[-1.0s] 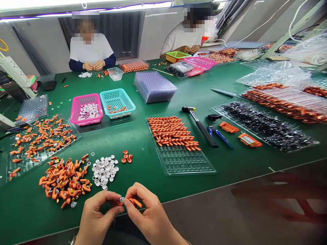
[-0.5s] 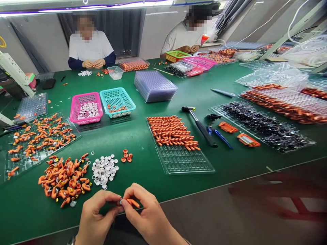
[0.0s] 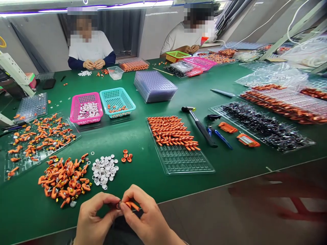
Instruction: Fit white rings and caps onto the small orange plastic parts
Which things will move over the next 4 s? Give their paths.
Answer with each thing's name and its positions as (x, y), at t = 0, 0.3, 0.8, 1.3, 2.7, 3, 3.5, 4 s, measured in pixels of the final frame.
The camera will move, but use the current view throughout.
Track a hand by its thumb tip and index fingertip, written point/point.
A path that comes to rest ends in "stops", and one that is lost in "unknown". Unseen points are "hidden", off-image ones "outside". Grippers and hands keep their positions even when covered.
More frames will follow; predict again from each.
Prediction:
small orange plastic earbud housing: (131, 206) (129, 203) (129, 209) (128, 212) (122, 222) (123, 231) (121, 230) (122, 220)
left hand: (119, 206)/(121, 205) (120, 209)/(119, 206) (120, 214)/(122, 213) (123, 219)/(121, 220) (116, 218)/(116, 207) (119, 225)/(115, 215) (125, 237)/(118, 225) (127, 229)/(116, 222)
right hand: (123, 203)/(124, 210) (121, 207)/(119, 207) (115, 214)/(122, 220) (120, 222)/(123, 217) (121, 212)/(116, 215) (121, 221)/(117, 231) (127, 240)/(119, 236) (128, 221)/(122, 219)

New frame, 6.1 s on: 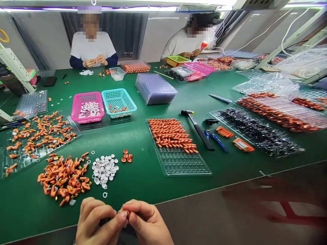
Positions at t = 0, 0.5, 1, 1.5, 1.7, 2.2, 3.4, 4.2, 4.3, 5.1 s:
left hand: (118, 216)/(125, 214) (114, 214)/(122, 213) (112, 215)/(123, 214) (111, 215)/(121, 214) (111, 215)/(123, 213) (117, 220)/(124, 208) (116, 203)/(118, 194) (121, 208)/(117, 210) (121, 210)/(119, 214) (123, 215)/(119, 217)
right hand: (130, 219)/(126, 210) (127, 217)/(125, 207) (126, 217)/(125, 209) (126, 216)/(124, 208) (125, 216)/(124, 209) (124, 223)/(127, 210) (126, 214)/(120, 203) (124, 218)/(124, 200) (122, 222)/(119, 199) (123, 216)/(129, 221)

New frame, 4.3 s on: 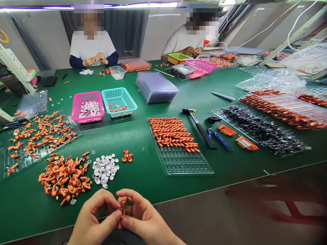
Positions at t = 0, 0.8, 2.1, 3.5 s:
left hand: (122, 210)/(119, 214) (123, 215)/(119, 217) (119, 219)/(125, 216) (115, 216)/(124, 208)
right hand: (122, 222)/(119, 199) (123, 216)/(129, 221) (128, 229)/(124, 217) (129, 214)/(124, 212)

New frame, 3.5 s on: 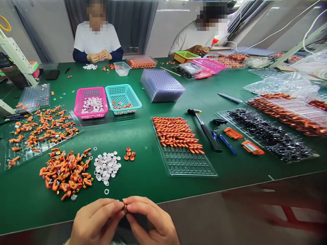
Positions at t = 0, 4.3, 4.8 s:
small orange plastic earbud housing: (125, 208) hidden (187, 146)

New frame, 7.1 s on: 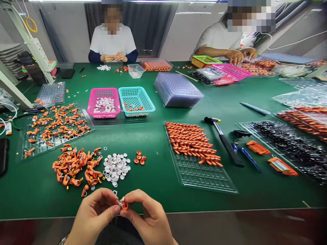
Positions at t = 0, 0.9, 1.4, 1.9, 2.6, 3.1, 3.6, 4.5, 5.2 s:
small orange plastic earbud housing: (125, 205) (132, 217) (124, 235) (126, 240) (144, 208) (144, 202) (136, 199) (136, 204) (136, 204)
small white plastic ring: hidden hidden hidden hidden hidden hidden (124, 180) (125, 200) (125, 203)
left hand: (120, 206)/(117, 203) (115, 215)/(116, 212) (124, 233)/(118, 231) (120, 227)/(121, 239) (115, 177)/(120, 177) (121, 179)/(127, 178) (119, 186)/(126, 176) (124, 204)/(125, 200) (123, 206)/(125, 203)
right hand: (122, 209)/(124, 206) (128, 211)/(122, 212) (130, 233)/(119, 230) (129, 232)/(123, 237) (136, 203)/(135, 210) (138, 198)/(136, 203) (132, 197)/(129, 200) (129, 200)/(132, 207) (127, 202)/(133, 207)

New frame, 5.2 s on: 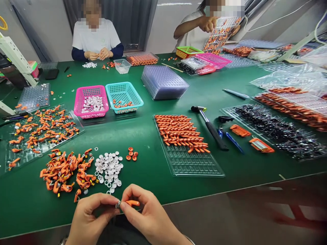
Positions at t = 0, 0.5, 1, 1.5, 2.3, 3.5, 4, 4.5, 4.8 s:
small orange plastic earbud housing: (131, 203) (132, 209) (138, 205) (162, 186) (153, 193) (139, 201) (136, 202) (134, 201) (134, 208)
small white plastic ring: (118, 206) (118, 211) (124, 205) (149, 182) (139, 189) (126, 199) (124, 200) hidden hidden
small round orange cap: hidden hidden (137, 157) (133, 156) (134, 184) (124, 202) (125, 202) (126, 206) hidden
left hand: (116, 208)/(118, 205) (115, 215)/(113, 211) (123, 205)/(118, 200) (128, 161)/(132, 162) (133, 184)/(138, 185) (122, 203)/(126, 200) (122, 202)/(128, 200) (122, 205)/(129, 206) (120, 209)/(131, 208)
right hand: (119, 204)/(126, 209) (119, 210)/(122, 211) (128, 206)/(126, 208) (152, 182)/(151, 189) (142, 189)/(145, 194) (132, 199)/(132, 206) (131, 200)/(130, 208) (128, 203)/(129, 204) (127, 213)/(130, 213)

